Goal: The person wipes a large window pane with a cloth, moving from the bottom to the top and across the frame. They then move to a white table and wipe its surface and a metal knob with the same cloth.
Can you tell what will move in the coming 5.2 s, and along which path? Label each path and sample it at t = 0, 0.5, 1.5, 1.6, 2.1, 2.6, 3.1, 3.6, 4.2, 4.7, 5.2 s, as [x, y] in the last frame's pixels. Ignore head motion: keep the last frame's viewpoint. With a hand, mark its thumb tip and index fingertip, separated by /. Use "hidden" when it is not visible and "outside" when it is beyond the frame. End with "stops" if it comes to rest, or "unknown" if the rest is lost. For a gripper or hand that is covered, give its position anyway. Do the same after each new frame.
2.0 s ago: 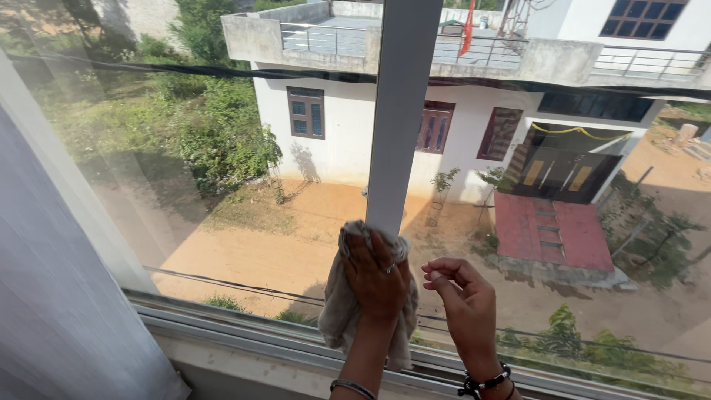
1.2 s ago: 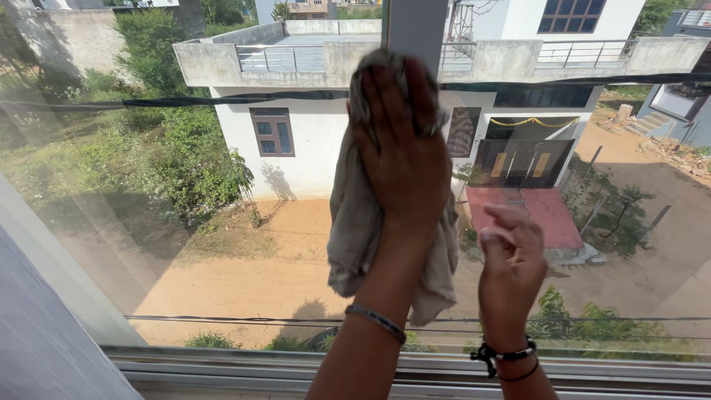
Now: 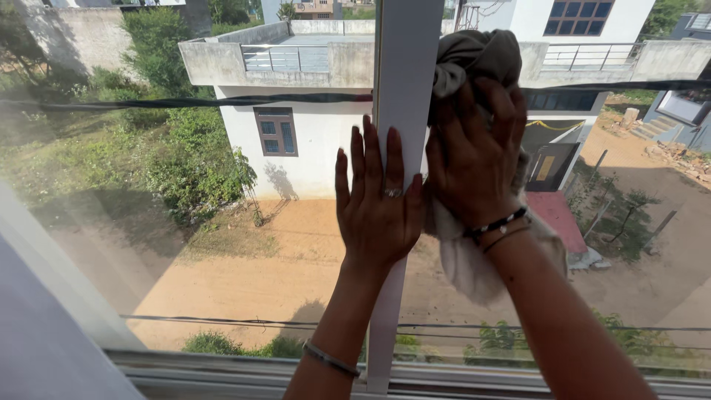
grey-beige cloth: [480, 161] [441, 289] [455, 258] [461, 242] [447, 300] [476, 226] [461, 215] [471, 174] [495, 145] [481, 191] [434, 238]
left hand: [414, 172]/[393, 126] [403, 184]/[397, 140] [410, 178]/[395, 141] [408, 178]/[394, 144] [414, 189]/[399, 153] [417, 190]/[402, 157] [411, 191]/[417, 157] [412, 189]/[414, 156] [409, 190]/[414, 158] [413, 190]/[418, 158] [406, 193]/[393, 158]
right hand: [432, 131]/[434, 91] [411, 281]/[413, 266] [431, 228]/[424, 213] [437, 194]/[432, 181] [423, 256]/[426, 246] [450, 195]/[461, 179] [423, 158]/[432, 151] [447, 119]/[449, 98] [451, 90]/[457, 64] [445, 157]/[450, 124] [410, 226]/[407, 197]

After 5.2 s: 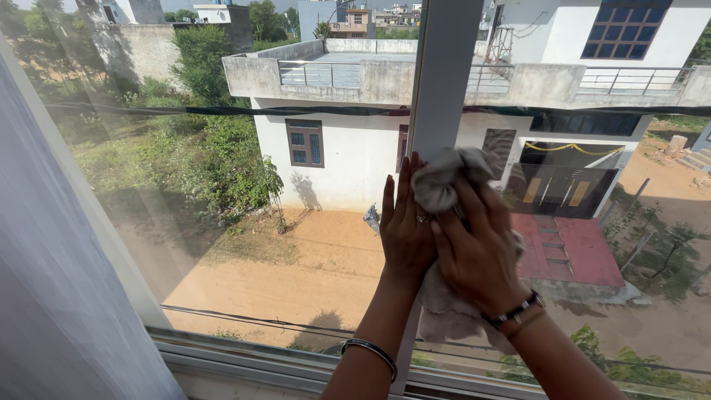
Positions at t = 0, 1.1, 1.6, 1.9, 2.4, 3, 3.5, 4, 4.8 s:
grey-beige cloth: [461, 239] [375, 281] [360, 237] [340, 240] [336, 223] [336, 257] [319, 156] [299, 242] [280, 164]
left hand: [437, 197]/[426, 164] [373, 222]/[376, 198] [344, 172]/[317, 142] [396, 199]/[353, 164] [400, 184]/[382, 147] [391, 208]/[335, 180] [396, 87]/[350, 38] [368, 226]/[363, 191] [349, 119]/[328, 71]
right hand: [439, 227]/[438, 201] [400, 244]/[396, 213] [399, 202]/[405, 187] [405, 231]/[407, 196] [416, 199]/[423, 177] [396, 247]/[396, 225] [398, 240]/[407, 218] [386, 140]/[385, 136] [390, 162]/[387, 158]

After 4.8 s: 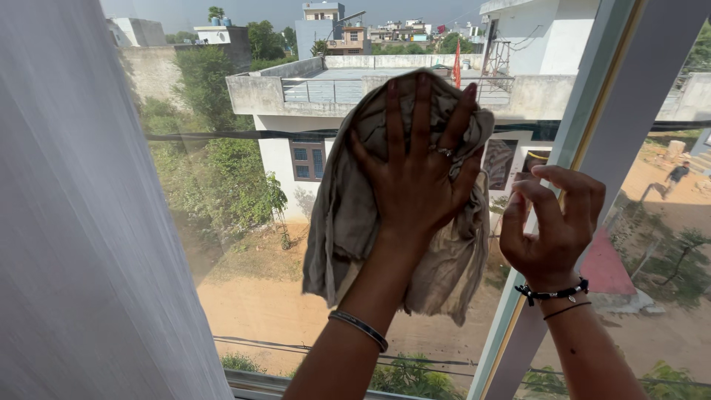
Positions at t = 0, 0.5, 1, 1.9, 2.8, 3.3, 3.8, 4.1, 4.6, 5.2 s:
grey-beige cloth: [398, 198] [402, 256] [325, 158] [421, 223] [427, 207] [468, 170] [434, 213] [486, 218] [494, 217] [405, 252]
left hand: [479, 148]/[468, 99] [478, 232]/[478, 193] [342, 79]/[297, 34] [512, 182]/[519, 137] [337, 157]/[335, 110] [364, 188]/[350, 139] [352, 180]/[339, 131] [354, 179]/[339, 134] [366, 185]/[351, 137] [357, 200]/[332, 136]
right hand: [522, 194]/[519, 189] [520, 193]/[516, 192] [528, 188]/[521, 191] [541, 195]/[553, 176] [360, 170]/[364, 114] [421, 105]/[474, 37] [399, 175]/[414, 117] [496, 150]/[567, 109] [463, 180]/[484, 107] [351, 229]/[351, 211]

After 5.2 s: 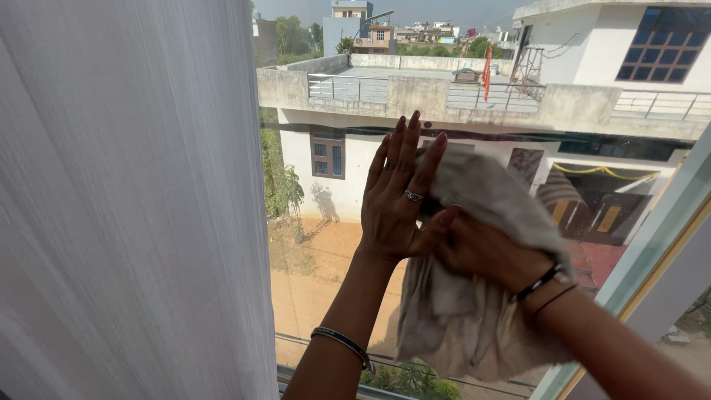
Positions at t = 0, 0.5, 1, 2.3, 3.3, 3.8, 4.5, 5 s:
grey-beige cloth: [483, 261] [584, 192] [482, 194] [585, 195] [531, 257] [540, 257] [509, 270] [506, 289]
left hand: [457, 204]/[439, 135] [458, 204]/[435, 135] [438, 199]/[390, 138] [449, 194]/[449, 153] [373, 115]/[356, 96] [491, 182]/[468, 122] [467, 224]/[430, 180] [479, 263]/[439, 216]
right hand: [427, 232]/[423, 214] [632, 68]/[659, 23] [434, 154]/[429, 102] [569, 133]/[658, 71] [647, 185]/[694, 175] [584, 182]/[665, 114] [556, 224]/[634, 182] [538, 246]/[608, 207]

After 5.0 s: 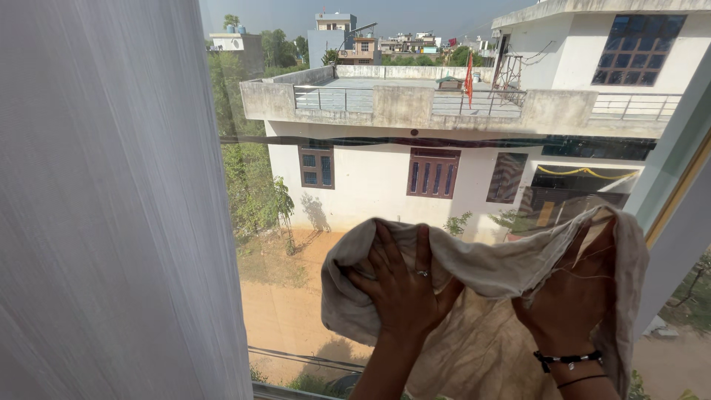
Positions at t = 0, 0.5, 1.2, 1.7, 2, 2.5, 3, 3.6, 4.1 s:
grey-beige cloth: [489, 300] [501, 232] [492, 203] [475, 275] [470, 281] [522, 245] [529, 271] [504, 216] [516, 266]
left hand: [462, 273]/[418, 228] [458, 187]/[407, 127] [458, 152]/[385, 93] [462, 244]/[409, 195] [470, 244]/[423, 197] [508, 176]/[452, 110] [511, 264]/[496, 214] [501, 141]/[492, 68] [492, 265]/[471, 217]
right hand: [519, 255]/[584, 214] [561, 173]/[647, 115] [558, 139]/[630, 83] [483, 238]/[523, 190] [476, 250]/[509, 199] [552, 181]/[604, 124] [540, 202]/[588, 149] [575, 196]/[621, 139] [549, 220]/[604, 153]

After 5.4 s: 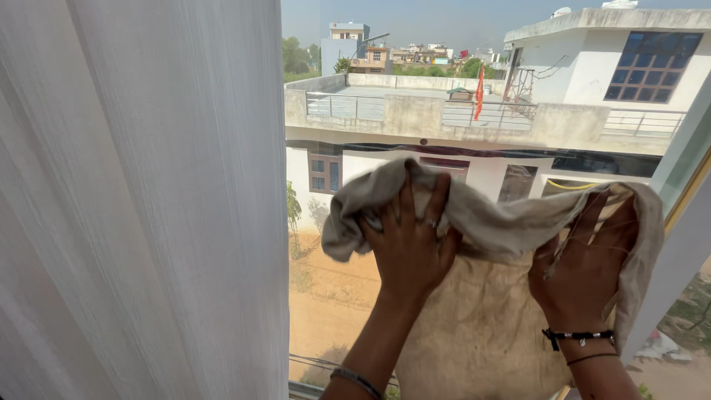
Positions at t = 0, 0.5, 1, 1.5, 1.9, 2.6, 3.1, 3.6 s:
grey-beige cloth: [494, 272] [478, 240] [478, 214] [473, 280] [499, 168] [504, 253] [477, 253] [570, 148]
left hand: [456, 223]/[443, 177] [448, 177]/[432, 127] [442, 147]/[423, 97] [451, 264]/[450, 226] [459, 119]/[443, 70] [460, 180]/[453, 195] [473, 174]/[478, 169] [439, 133]/[396, 73]
right hand: [548, 229]/[610, 191] [539, 202]/[604, 164] [539, 166]/[603, 120] [474, 240]/[528, 182] [552, 111]/[605, 40] [555, 167]/[531, 180] [578, 214]/[599, 165] [559, 106]/[579, 52]

